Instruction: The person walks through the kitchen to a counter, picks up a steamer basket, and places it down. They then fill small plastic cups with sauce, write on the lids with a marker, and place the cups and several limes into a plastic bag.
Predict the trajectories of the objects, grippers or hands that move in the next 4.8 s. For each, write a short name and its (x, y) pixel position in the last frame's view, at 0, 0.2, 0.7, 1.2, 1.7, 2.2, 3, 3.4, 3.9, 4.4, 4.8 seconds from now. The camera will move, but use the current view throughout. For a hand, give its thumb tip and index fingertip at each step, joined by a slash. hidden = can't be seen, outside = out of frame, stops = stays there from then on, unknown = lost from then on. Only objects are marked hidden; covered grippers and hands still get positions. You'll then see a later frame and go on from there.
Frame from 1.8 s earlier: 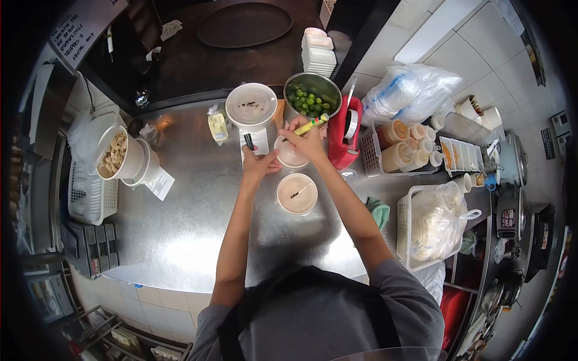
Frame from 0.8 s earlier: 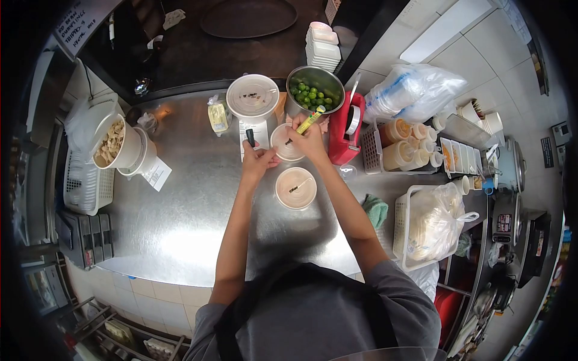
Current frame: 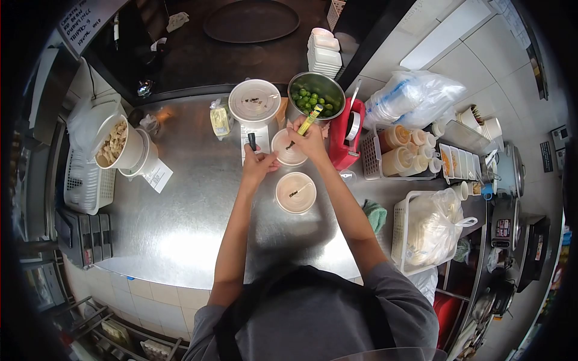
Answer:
yellow marker: (309, 121) (309, 121) (308, 121) (310, 113) (304, 129) (336, 173) (360, 96) stops
black marker cap: (252, 141) (252, 141) (252, 140) (273, 146) (284, 158) (315, 198) hidden hidden hidden hidden hidden
small lidded paper bowl: (295, 192) (295, 192) (295, 192) (295, 192) (295, 192) (295, 192) (295, 185) (307, 130) (305, 130) (301, 133) (301, 133)
left hand: (276, 152)/(259, 148) (277, 152)/(260, 149) (276, 152)/(259, 149) (277, 155)/(266, 153) (290, 164)/(277, 160) (323, 203)/(305, 200) (309, 208)/(287, 164) (319, 152)/(302, 111) (320, 152)/(305, 106) (349, 234)/(360, 223) (363, 216)/(374, 205)
right hand: (288, 130)/(297, 134) (290, 130)/(298, 133) (292, 132)/(299, 132) (281, 117)/(295, 122) (279, 141)/(291, 141) (367, 155)/(365, 149) (365, 100)/(370, 83) (376, 153)/(384, 139) (339, 228)/(354, 209) (373, 224)/(374, 220) (396, 269)/(393, 250)

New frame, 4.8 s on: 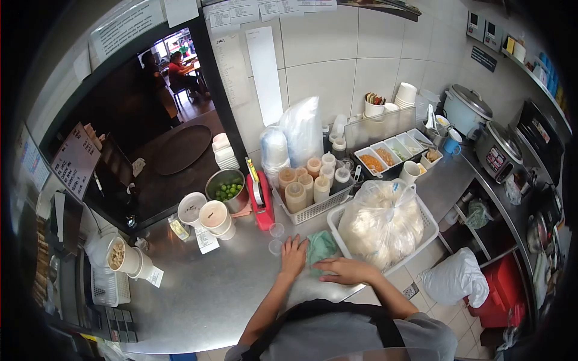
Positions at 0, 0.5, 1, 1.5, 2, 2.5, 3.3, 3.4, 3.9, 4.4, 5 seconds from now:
clear hinged sauce cup: (276, 230) (273, 240) (266, 265) (267, 271) (270, 268) (271, 269) (257, 264) stops
clear hinged sauce cup: hidden hidden hidden hidden hidden hidden (288, 159) (272, 189) (256, 240) (279, 268) (283, 265)
clear hinged sauce cup: hidden hidden hidden hidden hidden hidden (287, 157) (272, 186) (256, 236) (280, 266) (285, 261)
left hand: (304, 253)/(308, 240) (287, 253)/(283, 243) (272, 271)/(268, 271) (276, 277)/(269, 274) (277, 273)/(269, 271) (275, 275)/(267, 274) (273, 231)/(264, 219) (275, 223)/(267, 213) (253, 248)/(252, 246) (274, 273)/(274, 273) (279, 275)/(278, 275)
right hand: (322, 280)/(314, 266) (371, 220)/(362, 206) (361, 159)/(358, 150) (358, 100)/(359, 96) (351, 125)/(354, 117) (349, 122)/(354, 113) (290, 168)/(282, 156) (275, 198)/(266, 185) (270, 251)/(255, 234) (287, 274)/(276, 265) (285, 282)/(281, 259)

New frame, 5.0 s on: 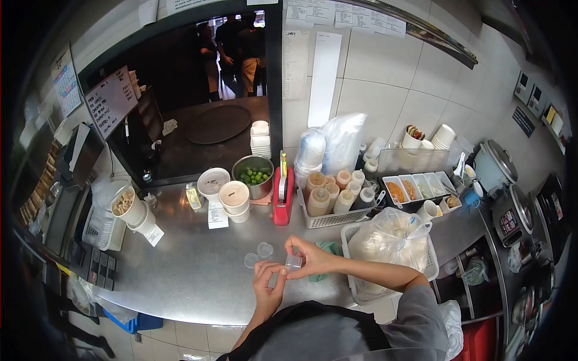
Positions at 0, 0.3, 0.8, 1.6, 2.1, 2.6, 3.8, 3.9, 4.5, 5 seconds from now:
clear hinged sauce cup: (293, 262) (297, 266) (292, 266) (259, 269) (246, 269) (250, 253) (251, 252) (251, 252) (249, 254) (238, 256)
red sauce squeeze bottle: (343, 178) (343, 178) (343, 178) (343, 178) (343, 177) (332, 143) (277, 214) (277, 214) (278, 221) (325, 153)
left hand: (286, 270)/(285, 270) (288, 272)/(288, 272) (283, 269)/(282, 269) (249, 267)/(254, 266) (234, 268)/(238, 260) (252, 256)/(244, 241) (258, 254)/(247, 239) (258, 255)/(246, 240) (257, 258)/(245, 242) (243, 261)/(234, 247)
right hand: (289, 278)/(293, 255) (294, 276)/(296, 257) (294, 275)/(293, 257) (304, 258)/(297, 249) (340, 183)/(344, 171) (326, 163)/(332, 143) (270, 223)/(266, 219) (269, 223)/(266, 219) (274, 226)/(267, 221) (316, 166)/(329, 137)

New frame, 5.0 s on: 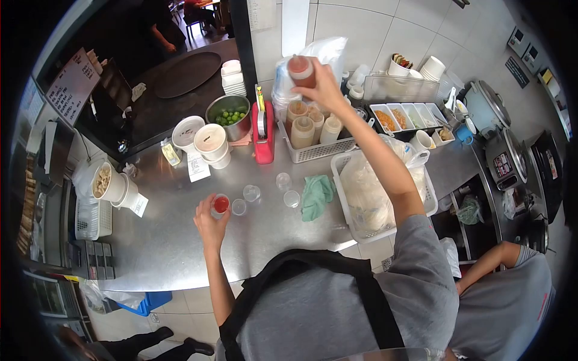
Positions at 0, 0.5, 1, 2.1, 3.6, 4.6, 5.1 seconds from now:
clear hinged sauce cup: (252, 193) (252, 193) (252, 193) (252, 193) (233, 166) (226, 184) (235, 182)
clear hinged sauce cup: (220, 205) (241, 200) (263, 200) (261, 210) (207, 214) stops
red sauce squeeze bottle: (303, 74) (328, 100) (326, 106) stops
orange sauce squeeze bottle: hidden (311, 110) (311, 110) (311, 110) (268, 105) (238, 154) (264, 150)
left hand: (228, 209)/(215, 196) (245, 210)/(230, 183) (260, 208)/(241, 177) (253, 205)/(256, 207) (245, 172)/(221, 160) (238, 187)/(202, 176) (249, 188)/(212, 174)
right hand: (294, 90)/(306, 58) (328, 114)/(329, 96) (272, 191)/(267, 201) (260, 209)/(257, 206) (279, 118)/(267, 92) (246, 146)/(235, 142) (270, 163)/(261, 140)

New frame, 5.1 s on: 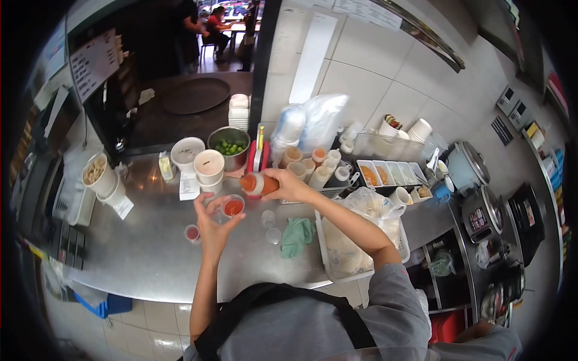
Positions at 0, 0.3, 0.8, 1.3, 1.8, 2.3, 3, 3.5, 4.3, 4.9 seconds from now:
clear hinged sauce cup: (233, 207) (224, 220) (234, 230) (230, 238) (225, 247) (222, 251) (190, 229) (191, 229) hidden hidden
orange sauce squeeze bottle: (262, 184) (305, 126) (309, 154) stops
small clear plastic bag: hidden hidden hidden hidden hidden hidden hidden (280, 181) (218, 185) (210, 233)
left hand: (244, 215)/(212, 195) (234, 228)/(203, 208) (243, 240)/(217, 214) (239, 249)/(215, 221) (214, 245)/(225, 251) (217, 248)/(222, 251) (183, 224)/(183, 226) (187, 224)/(184, 225) (200, 188)/(191, 170) (216, 234)/(203, 223)
right hand: (264, 197)/(260, 175) (297, 139)/(306, 117) (307, 159)/(306, 150) (240, 230)/(236, 233) (231, 239)/(228, 245) (223, 248)/(220, 248) (294, 221)/(296, 219) (287, 197)/(286, 197) (226, 240)/(207, 234) (217, 232)/(214, 223)

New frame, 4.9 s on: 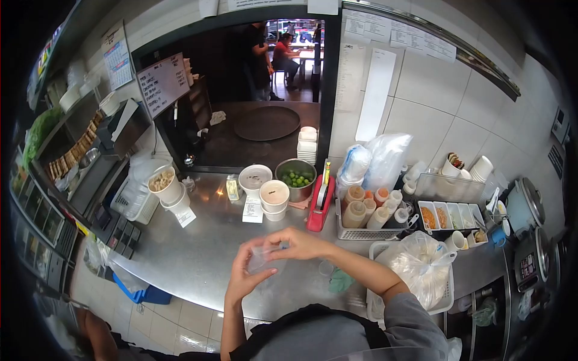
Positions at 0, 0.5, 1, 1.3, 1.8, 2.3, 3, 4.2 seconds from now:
clear hinged sauce cup: hidden (242, 252) (242, 252) (242, 252) (247, 250) (261, 267) stops
small clear plastic bag: (264, 260) (261, 287) (260, 298) (238, 299) (251, 279) (262, 267) (261, 261) (264, 260)
left hand: (269, 261)/(259, 250) (245, 286)/(255, 290) (241, 319)/(250, 319) (228, 305)/(228, 308) (245, 291)/(241, 275) (265, 274)/(258, 255) (254, 269)/(250, 254) (258, 266)/(253, 252)
right hand: (270, 260)/(270, 251) (264, 265)/(251, 273) (276, 278)/(288, 290) (248, 256)/(234, 243) (252, 261)/(241, 248) (270, 274)/(261, 268) (301, 183)/(299, 179) (304, 182)/(305, 182)

